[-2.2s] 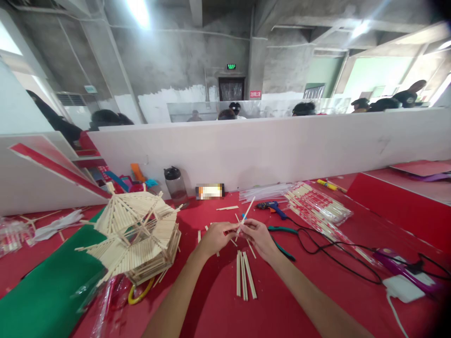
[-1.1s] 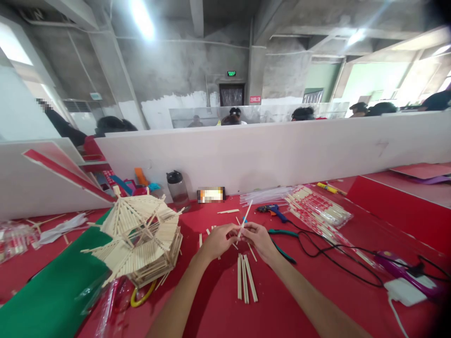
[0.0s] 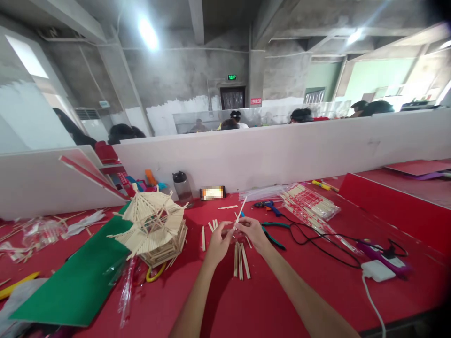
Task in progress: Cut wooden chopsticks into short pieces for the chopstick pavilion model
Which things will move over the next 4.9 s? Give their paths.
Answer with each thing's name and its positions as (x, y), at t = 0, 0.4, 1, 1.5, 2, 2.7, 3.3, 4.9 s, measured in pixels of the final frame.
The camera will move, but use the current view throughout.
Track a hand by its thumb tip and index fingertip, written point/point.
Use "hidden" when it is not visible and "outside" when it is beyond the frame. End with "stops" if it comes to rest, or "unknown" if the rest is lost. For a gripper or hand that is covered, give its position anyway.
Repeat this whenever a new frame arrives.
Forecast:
long wooden chopstick: (239, 216) (239, 221) (240, 221) (240, 223) (238, 222) (238, 221) (231, 219) (226, 218)
left hand: (234, 229)/(234, 224) (237, 232)/(235, 229) (238, 235)/(234, 233) (238, 235)/(234, 235) (237, 233)/(236, 236) (237, 233)/(237, 235) (231, 230)/(230, 234) (228, 227)/(228, 231)
right hand: (236, 225)/(237, 224) (236, 229)/(237, 228) (239, 227)/(240, 225) (237, 229)/(240, 226) (236, 230)/(239, 228) (235, 229)/(238, 227) (251, 217)/(250, 215) (255, 227)/(249, 217)

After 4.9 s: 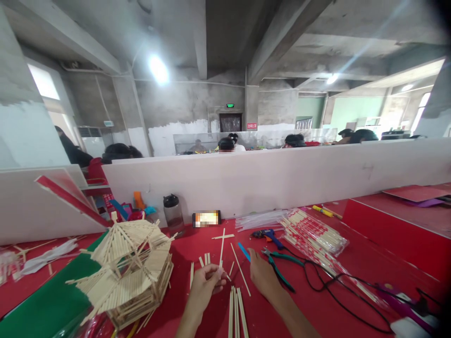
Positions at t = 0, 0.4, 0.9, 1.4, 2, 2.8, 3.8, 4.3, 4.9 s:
blue utility knife: (245, 252) (250, 242) (249, 242) (255, 242) (250, 244) (241, 268) (240, 273) (240, 273) (252, 258)
right hand: (255, 265)/(248, 251) (257, 250)/(251, 252) (255, 249)/(252, 246) (256, 250)/(255, 244) (252, 251)/(251, 245) (238, 267)/(235, 267) (237, 270)/(234, 269) (237, 270)/(234, 269) (250, 257)/(244, 252)

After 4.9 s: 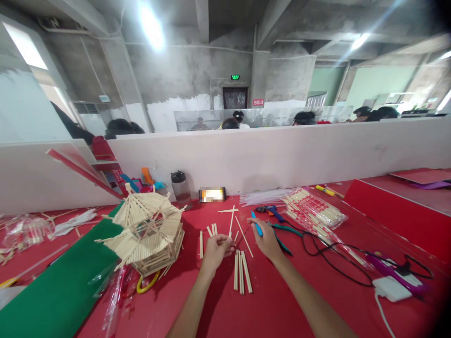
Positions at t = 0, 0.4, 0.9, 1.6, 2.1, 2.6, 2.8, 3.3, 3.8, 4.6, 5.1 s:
blue utility knife: (257, 225) (258, 224) (256, 231) (253, 227) (251, 231) (247, 233) (247, 233) (251, 225) (252, 228) (245, 237) (243, 240)
right hand: (254, 227)/(248, 222) (260, 231)/(251, 221) (260, 237)/(250, 231) (243, 231)/(245, 226) (239, 235)/(245, 230) (238, 237)/(238, 234) (238, 237)/(238, 234) (246, 227)/(242, 224) (247, 227)/(245, 231) (235, 244)/(237, 240) (236, 247)/(236, 241)

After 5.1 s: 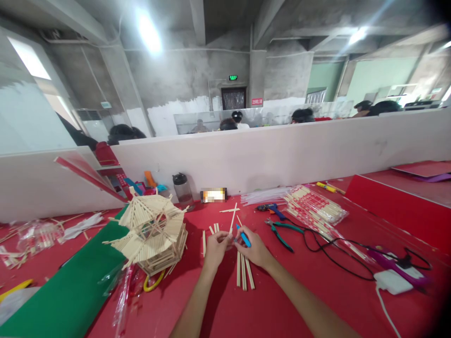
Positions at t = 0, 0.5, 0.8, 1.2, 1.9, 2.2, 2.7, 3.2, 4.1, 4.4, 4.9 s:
blue utility knife: (245, 238) (250, 231) (248, 233) (247, 235) (250, 226) (247, 228) (248, 230) (247, 226) (257, 229) stops
right hand: (237, 244)/(238, 239) (240, 235)/(245, 231) (239, 238)/(243, 235) (238, 240)/(241, 236) (247, 226)/(244, 228) (245, 227)/(243, 231) (244, 230)/(244, 232) (246, 225)/(244, 227) (237, 235)/(236, 240) stops

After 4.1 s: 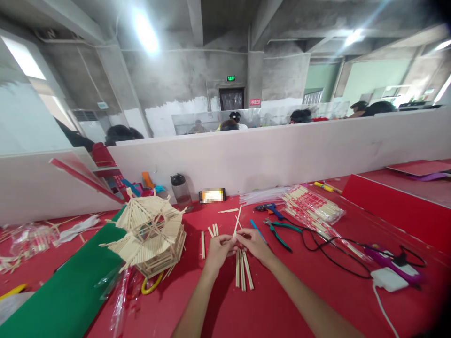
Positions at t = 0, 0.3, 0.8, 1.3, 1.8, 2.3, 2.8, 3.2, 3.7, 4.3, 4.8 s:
left hand: (238, 238)/(237, 241) (238, 238)/(237, 241) (238, 238)/(238, 241) (239, 238)/(238, 241) (237, 238)/(237, 238) (236, 239)/(237, 244) (237, 238)/(237, 246) (237, 240)/(237, 240) (236, 239)/(234, 229) (237, 239)/(234, 234) (238, 241)/(234, 234)

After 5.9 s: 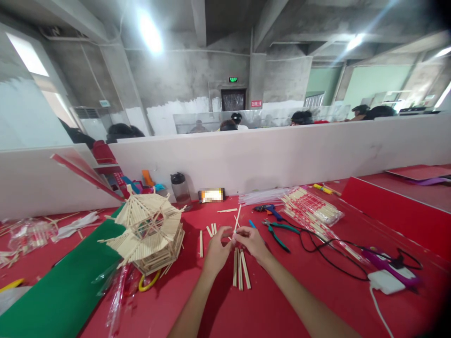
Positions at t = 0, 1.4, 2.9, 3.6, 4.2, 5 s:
right hand: (234, 235)/(235, 236) (234, 236)/(234, 235) (234, 237)/(234, 237) (256, 215)/(255, 216) (244, 228)/(243, 230) (266, 221)/(266, 215)

